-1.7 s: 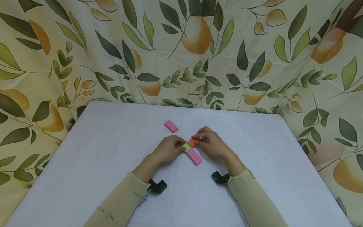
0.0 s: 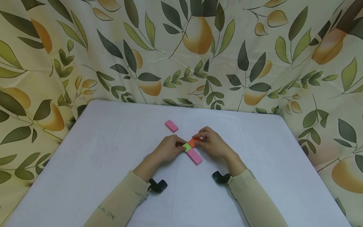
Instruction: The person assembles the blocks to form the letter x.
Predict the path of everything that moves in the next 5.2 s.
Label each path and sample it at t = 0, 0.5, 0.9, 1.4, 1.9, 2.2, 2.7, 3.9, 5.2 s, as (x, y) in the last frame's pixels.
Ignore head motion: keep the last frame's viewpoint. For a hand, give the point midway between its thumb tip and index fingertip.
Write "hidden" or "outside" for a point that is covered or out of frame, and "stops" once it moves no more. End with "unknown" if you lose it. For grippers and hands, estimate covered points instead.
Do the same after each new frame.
right hand: (200, 141) (201, 140) (202, 139) (203, 141) (200, 147) (199, 148) (198, 150) stops

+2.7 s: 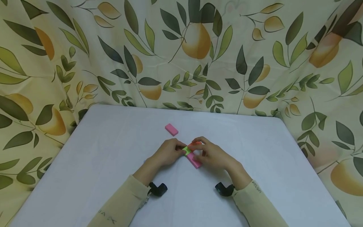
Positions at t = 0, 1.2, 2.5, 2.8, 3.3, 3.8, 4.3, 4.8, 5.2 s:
left hand: (193, 149) (193, 150) (191, 144) (188, 142) (182, 147) (174, 152) (169, 155) (164, 159) (162, 161)

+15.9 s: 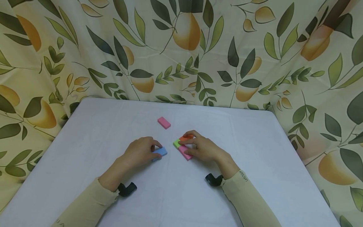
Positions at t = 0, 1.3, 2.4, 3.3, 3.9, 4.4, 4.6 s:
blue rectangular block: (161, 152) (164, 150) (165, 150) (167, 149) stops
left hand: (168, 153) (171, 151) (173, 150) (174, 150) (175, 149) stops

